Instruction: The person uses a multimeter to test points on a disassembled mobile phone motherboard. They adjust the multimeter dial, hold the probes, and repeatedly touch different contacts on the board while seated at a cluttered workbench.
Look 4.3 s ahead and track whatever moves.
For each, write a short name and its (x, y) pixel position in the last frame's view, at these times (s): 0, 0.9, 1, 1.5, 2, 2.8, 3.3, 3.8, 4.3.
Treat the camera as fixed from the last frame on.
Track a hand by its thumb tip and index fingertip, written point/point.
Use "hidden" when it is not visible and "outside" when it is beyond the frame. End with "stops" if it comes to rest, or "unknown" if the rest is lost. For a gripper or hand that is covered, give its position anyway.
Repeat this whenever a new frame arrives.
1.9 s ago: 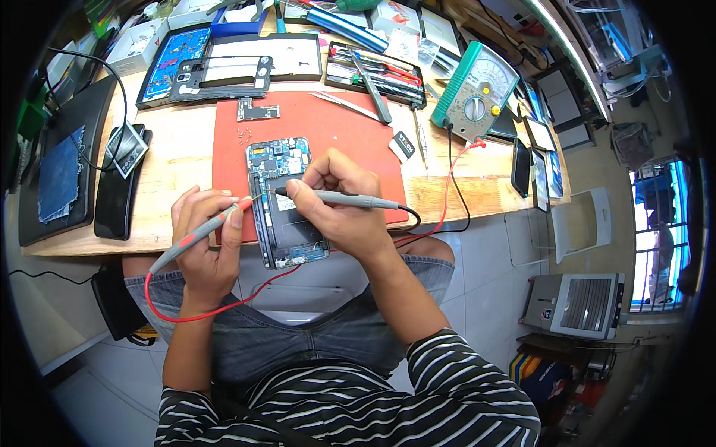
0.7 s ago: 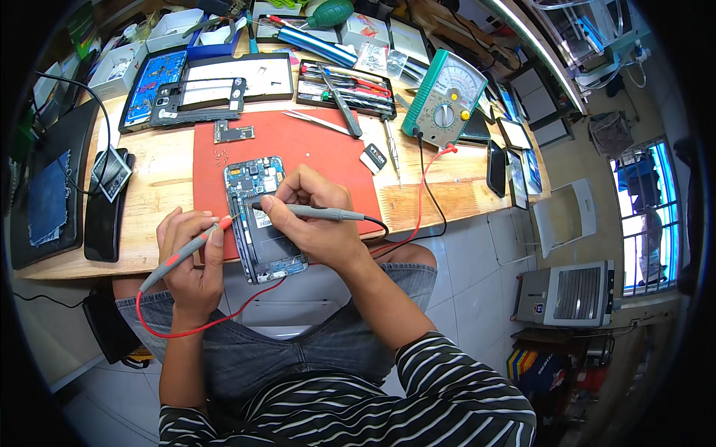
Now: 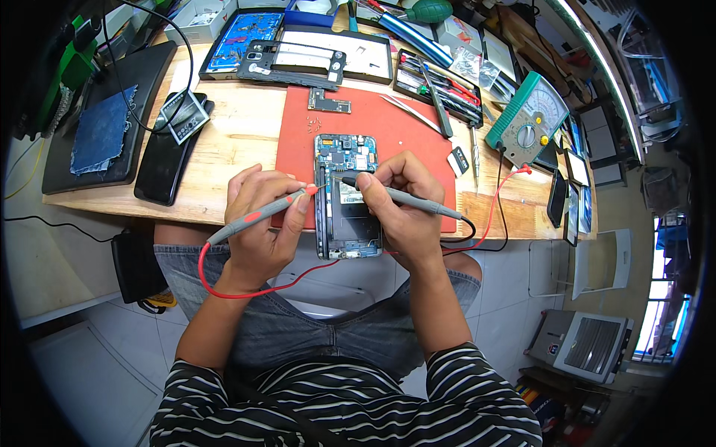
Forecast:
grey multimeter probe with red tip: (263, 213) (262, 212) (265, 210) (272, 217) (282, 228) (289, 244) (287, 244) (264, 216) (247, 225)
grey multimeter probe with black tip: (401, 197) (484, 172) (474, 167) (424, 140) stops
left hand: (306, 198)/(300, 189) (303, 198)/(299, 188) (305, 198)/(299, 188) (310, 201)/(306, 191) (316, 210)/(311, 198) (321, 220)/(313, 203) (321, 218)/(313, 201) (300, 196)/(302, 182) (281, 190)/(293, 173)
right hand: (359, 178)/(373, 184) (442, 158)/(463, 183) (440, 155)/(462, 168) (422, 70)/(431, 80) outside (346, 5)/(347, 2) outside outside outside

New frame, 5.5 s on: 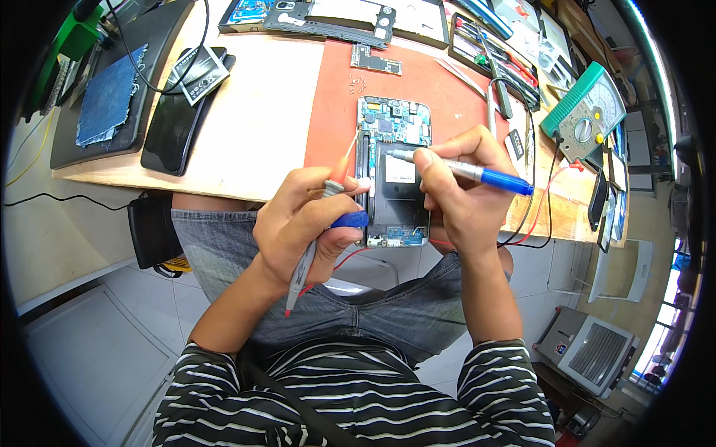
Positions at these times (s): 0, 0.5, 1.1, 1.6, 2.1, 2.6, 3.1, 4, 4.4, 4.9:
grey multimeter probe with red tip: (313, 237) (316, 237) (315, 243) (316, 242) (315, 241) (315, 242) (315, 242) (300, 227) (316, 246) (319, 283)
blue and silver marker pen: (461, 170) (456, 177) (450, 178) (448, 177) (450, 176) (448, 176) (450, 178) (480, 159) (464, 196) (445, 233)
blue marker cap: (350, 220) (350, 221) (353, 220) (353, 216) (353, 215) (352, 215) (353, 215) (342, 191) (366, 207) (362, 246)
left hand: (352, 237)/(348, 199) (369, 230)/(360, 196) (360, 226)/(355, 194) (359, 227)/(355, 189) (357, 225)/(354, 187) (372, 226)/(357, 192) (373, 225)/(356, 194) (349, 206)/(348, 182) (371, 219)/(368, 191) (381, 255)/(372, 232)
right hand: (419, 155)/(436, 156) (411, 160)/(425, 158) (405, 161)/(421, 159) (401, 160)/(419, 159) (406, 159)/(421, 159) (403, 159)/(420, 158) (403, 163)/(420, 164) (449, 152)/(458, 144) (450, 188)/(445, 186) (416, 237)/(408, 227)

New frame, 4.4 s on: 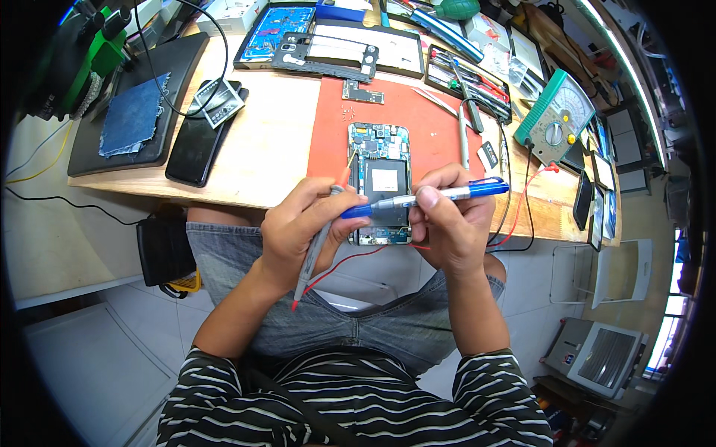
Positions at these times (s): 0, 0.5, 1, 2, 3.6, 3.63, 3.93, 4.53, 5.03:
grey multimeter probe with red tip: (317, 242) (319, 274) (269, 226) (292, 210) (274, 177) (274, 174) stops
grey multimeter probe with black tip: (463, 137) (463, 137) (463, 137) (450, 164) (441, 173) stops
blue and silver marker pen: (436, 196) (422, 226) (499, 139) (490, 147) stops
blue marker cap: (357, 211) (356, 245) (501, 183) (504, 175) stops
left hand: (361, 221)/(358, 196) (371, 251)/(361, 228) (314, 191)/(316, 175) (349, 192)/(332, 176) (327, 178)/(316, 167) (326, 176)/(316, 167) (327, 170)/(317, 167) stops
right hand: (423, 189)/(420, 189) (396, 228)/(390, 223) (488, 130)/(502, 149) (412, 144)/(420, 153) (402, 152)/(417, 160) (401, 153)/(418, 161) stops

